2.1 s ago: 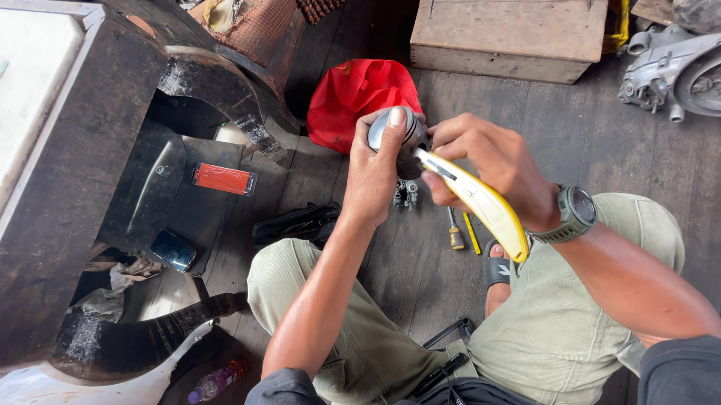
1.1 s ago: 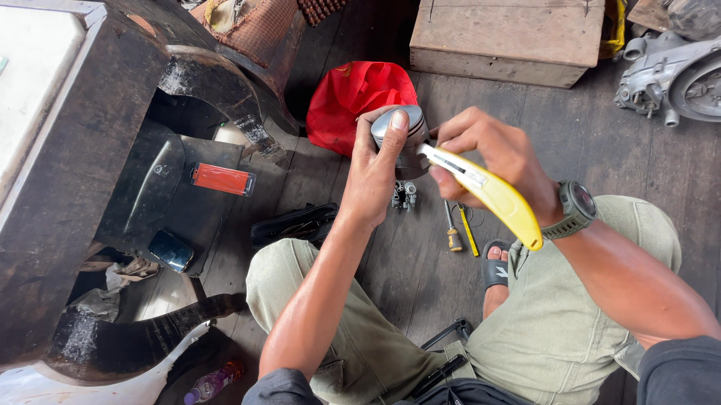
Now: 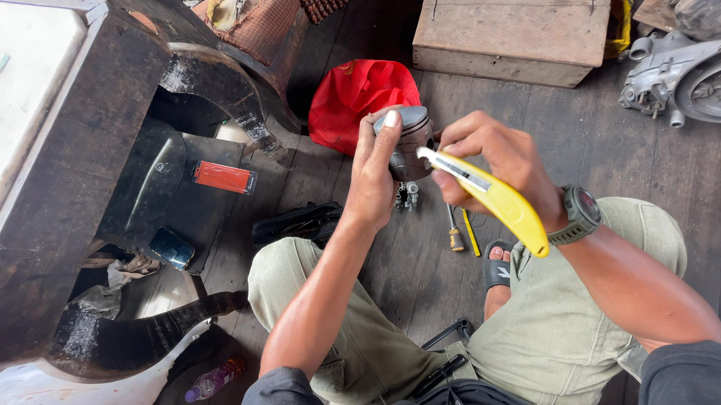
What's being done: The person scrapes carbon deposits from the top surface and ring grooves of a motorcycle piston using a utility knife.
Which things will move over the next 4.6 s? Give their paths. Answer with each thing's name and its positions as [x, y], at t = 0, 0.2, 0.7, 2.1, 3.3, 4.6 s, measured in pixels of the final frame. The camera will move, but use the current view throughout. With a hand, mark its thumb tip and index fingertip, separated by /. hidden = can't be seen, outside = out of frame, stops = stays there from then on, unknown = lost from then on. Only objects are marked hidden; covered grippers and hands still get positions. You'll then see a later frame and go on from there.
gray metal piston: [406, 143] [407, 144] [406, 143] [407, 145] [409, 145] [419, 122]
yellow utility knife: [491, 196] [489, 201] [496, 192] [501, 188] [507, 188] [532, 161]
left hand: [388, 117]/[395, 110] [385, 119]/[391, 113] [388, 116]/[399, 112] [389, 117]/[397, 113] [385, 117]/[402, 111] [389, 95]/[414, 81]
right hand: [432, 171]/[451, 157] [432, 176]/[448, 163] [436, 166]/[455, 153] [442, 161]/[458, 147] [442, 160]/[460, 149] [464, 122]/[478, 119]

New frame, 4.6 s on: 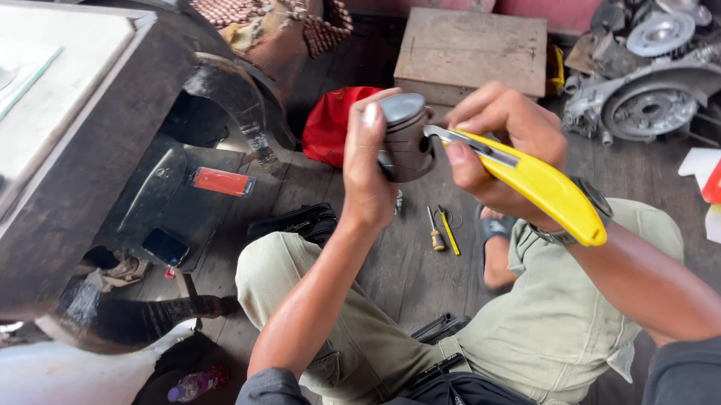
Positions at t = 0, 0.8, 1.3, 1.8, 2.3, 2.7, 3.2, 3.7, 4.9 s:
gray metal piston: [406, 137] [416, 138] [415, 144] [419, 155] [415, 151] [414, 151] [417, 152] [416, 154] [416, 159]
yellow utility knife: [523, 178] [524, 174] [521, 185] [526, 201] [561, 172] [537, 169] [522, 177] [497, 191] [499, 193]
left hand: [373, 112]/[398, 95] [387, 110]/[410, 97] [386, 115]/[411, 100] [390, 123]/[422, 109] [389, 111]/[439, 110] [388, 113]/[440, 108] [387, 109]/[440, 112] [385, 116]/[432, 112] [386, 120]/[435, 114]
right hand: [452, 140]/[466, 135] [453, 144]/[468, 140] [455, 151]/[468, 147] [458, 164]/[473, 161] [506, 136]/[520, 126] [480, 145]/[495, 119] [469, 152]/[489, 129] [452, 160]/[468, 143] [448, 160]/[463, 141]

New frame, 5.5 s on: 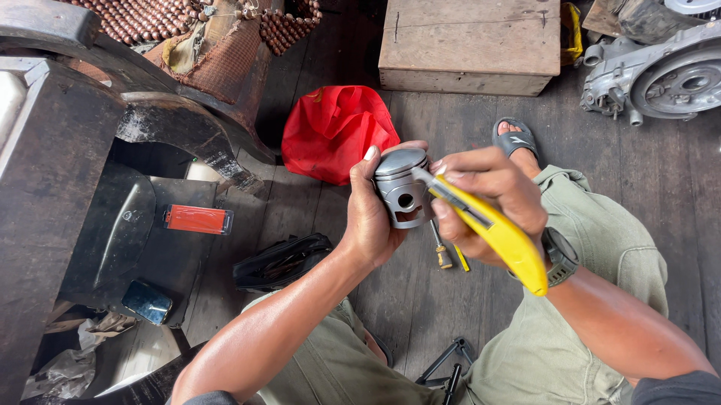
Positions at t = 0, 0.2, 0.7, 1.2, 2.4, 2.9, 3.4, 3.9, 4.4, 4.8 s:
gray metal piston: [403, 188] [405, 193] [406, 196] [405, 195] [408, 188] [421, 182] stops
yellow utility knife: [489, 225] [489, 226] [481, 231] [487, 234] [509, 218] [526, 194] [525, 208] [519, 215] [521, 217] [523, 211]
left hand: [373, 152]/[419, 143] [374, 155]/[425, 149] [378, 155]/[431, 151] [378, 155]/[432, 152] [373, 152]/[425, 143] [381, 158]/[422, 142] [396, 161]/[424, 145] stops
right hand: [429, 200]/[445, 181] [437, 197]/[456, 178] [437, 199]/[449, 181] [440, 202]/[453, 183] [453, 195]/[462, 175] [460, 171]/[485, 146] [461, 175]/[484, 163] [455, 182]/[478, 173] [456, 183]/[470, 173] [456, 180]/[481, 171]

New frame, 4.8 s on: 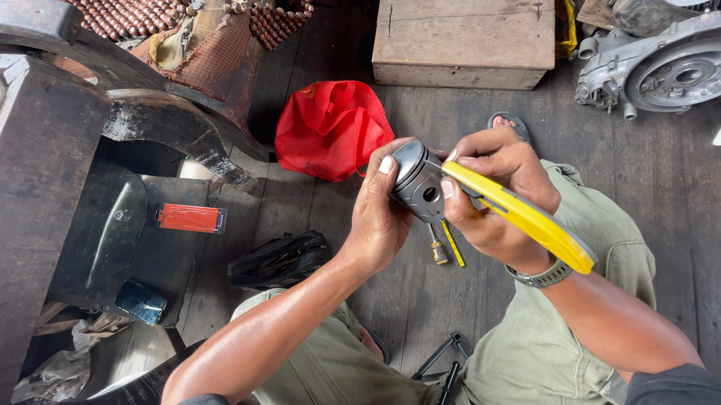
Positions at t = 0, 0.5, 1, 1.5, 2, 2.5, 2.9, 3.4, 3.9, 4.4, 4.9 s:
gray metal piston: [419, 181] [420, 182] [418, 182] [417, 183] [417, 183] [417, 184] [419, 186] [418, 186] [420, 190] [420, 199] [418, 201]
yellow utility knife: [515, 210] [515, 210] [507, 216] [505, 223] [504, 223] [504, 223] [506, 218] [506, 221] [509, 216] [525, 210] [521, 214]
left hand: [390, 161]/[415, 144] [393, 163]/[416, 148] [391, 163]/[416, 146] [391, 162]/[415, 148] [393, 164]/[417, 149] [393, 163]/[419, 151] [390, 160]/[422, 152] [390, 161]/[422, 150] [390, 159]/[424, 152] [386, 159]/[430, 160] [386, 160]/[428, 163]
right hand: [448, 179]/[473, 169] [449, 179]/[471, 170] [444, 187]/[465, 175] [440, 189]/[462, 182] [439, 190]/[463, 182] [439, 188]/[461, 182] [445, 183]/[467, 177] [444, 190]/[464, 181] [447, 184]/[468, 176] [460, 188]/[484, 173] [454, 191]/[473, 180]

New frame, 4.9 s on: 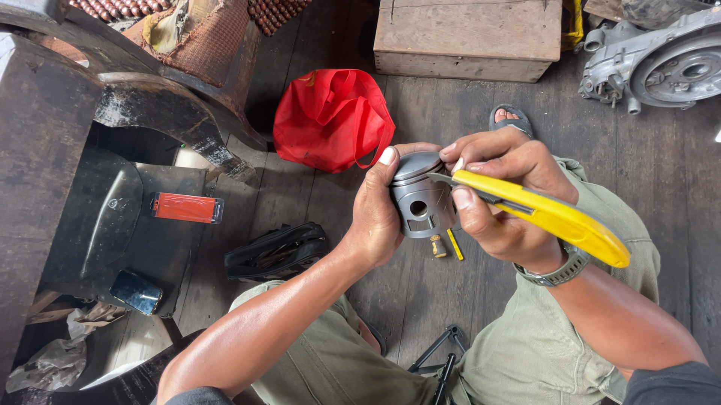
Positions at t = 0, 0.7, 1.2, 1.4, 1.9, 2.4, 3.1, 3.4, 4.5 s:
gray metal piston: [422, 194] [422, 195] [425, 195] [425, 195] [425, 196] [425, 196] [419, 196] [414, 186] [398, 179]
yellow utility knife: [533, 209] [536, 209] [538, 210] [540, 209] [536, 211] [537, 211] [572, 184] [565, 182] [544, 201]
left hand: [391, 150]/[434, 154] [390, 151]/[435, 156] [392, 151]/[437, 156] [394, 152]/[437, 156] [394, 151]/[439, 157] [395, 152]/[439, 158] [393, 157]/[435, 156] [407, 175]/[421, 149] [400, 158]/[400, 166]
right hand: [462, 184]/[483, 173] [466, 181]/[485, 173] [464, 182]/[485, 177] [466, 180]/[484, 177] [462, 184]/[483, 178] [463, 182]/[482, 178] [494, 166]/[517, 145] [487, 167]/[504, 152] [461, 181]/[479, 169]

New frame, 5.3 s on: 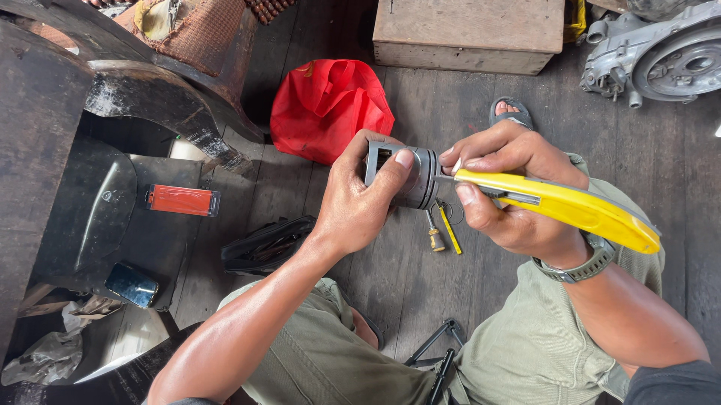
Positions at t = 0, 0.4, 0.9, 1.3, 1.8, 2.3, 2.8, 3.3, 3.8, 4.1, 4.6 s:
yellow utility knife: [551, 202] [548, 205] [547, 206] [541, 217] [540, 218] [536, 220] [539, 217] [537, 227] [533, 233] stops
left hand: [405, 155]/[402, 161] [403, 156]/[401, 164] [403, 155]/[401, 164] [402, 155]/[400, 164] [402, 155]/[400, 164] [400, 151]/[396, 166] [399, 150]/[395, 166] [400, 151]/[392, 170] [400, 149]/[388, 172] stops
right hand: [461, 175]/[480, 172] [461, 180]/[477, 175] [460, 180]/[478, 175] [452, 194]/[469, 188] [456, 192]/[467, 186] [455, 198]/[467, 188] [465, 190]/[477, 178] [457, 195]/[474, 191] [450, 200]/[473, 199] [451, 194]/[474, 195] [452, 193]/[474, 195]

